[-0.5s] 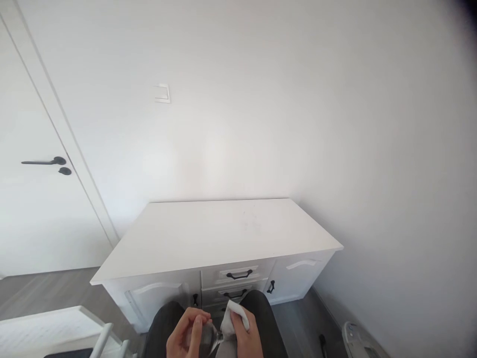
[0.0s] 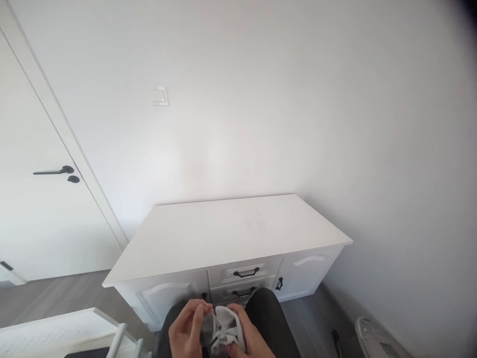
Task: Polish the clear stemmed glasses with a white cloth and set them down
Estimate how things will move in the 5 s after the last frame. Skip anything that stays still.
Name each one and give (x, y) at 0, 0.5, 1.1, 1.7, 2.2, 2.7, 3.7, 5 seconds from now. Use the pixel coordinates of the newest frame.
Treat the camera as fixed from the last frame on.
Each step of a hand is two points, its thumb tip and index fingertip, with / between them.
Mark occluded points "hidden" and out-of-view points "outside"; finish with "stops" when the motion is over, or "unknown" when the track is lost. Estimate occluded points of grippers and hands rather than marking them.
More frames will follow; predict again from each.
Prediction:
white cloth: (227, 330) (225, 335) (239, 337) (247, 338) (243, 337) (266, 296) (293, 251) (289, 249)
clear stemmed glass: (209, 329) (200, 333) (230, 316) (237, 321) (238, 323) (276, 239) (271, 227) (271, 227)
left hand: (205, 303)/(208, 313) (193, 305)/(196, 314) (227, 295)/(229, 306) (236, 301)/(241, 310) (237, 304)/(243, 308) (220, 302)/(225, 304) (235, 236)/(233, 228) (236, 235)/(233, 228)
right hand: (227, 343)/(223, 320) (214, 341)/(225, 333) (245, 311)/(242, 314) (258, 301)/(251, 311) (240, 336)/(234, 326) (268, 243)/(269, 242) (278, 235)/(279, 233) (282, 228)/(283, 219)

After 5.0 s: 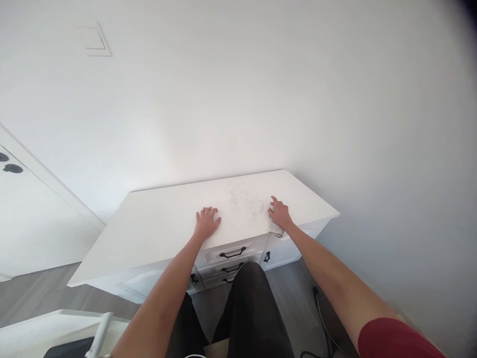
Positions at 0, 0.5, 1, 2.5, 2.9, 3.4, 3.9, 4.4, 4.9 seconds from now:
white cloth: (276, 228) (276, 227) (276, 228) (265, 223) (245, 226) (198, 231) (181, 226) (188, 241) (230, 231)
clear stemmed glass: (256, 207) (256, 207) (256, 207) (247, 201) (230, 200) (201, 199) (186, 195) stops
clear stemmed glass: (236, 200) (236, 200) (236, 200) (234, 195) (216, 198) (171, 205) (163, 202) stops
clear stemmed glass: (245, 196) (245, 196) (245, 196) (246, 191) (235, 192) (209, 193) (196, 190) stops
left hand: (219, 219)/(217, 211) (218, 217)/(215, 201) (219, 219)/(217, 210) (234, 212)/(234, 205) (218, 211)/(215, 204) (179, 216)/(171, 211) (167, 213)/(160, 209) (168, 216)/(159, 211) (151, 211)/(147, 211)
right hand: (268, 208)/(270, 197) (266, 209)/(267, 205) (270, 208)/(272, 194) (243, 217)/(237, 206) (227, 213)/(227, 203) (192, 211)/(201, 204) (177, 206)/(189, 200) (183, 219)/(188, 209) (231, 211)/(236, 210)

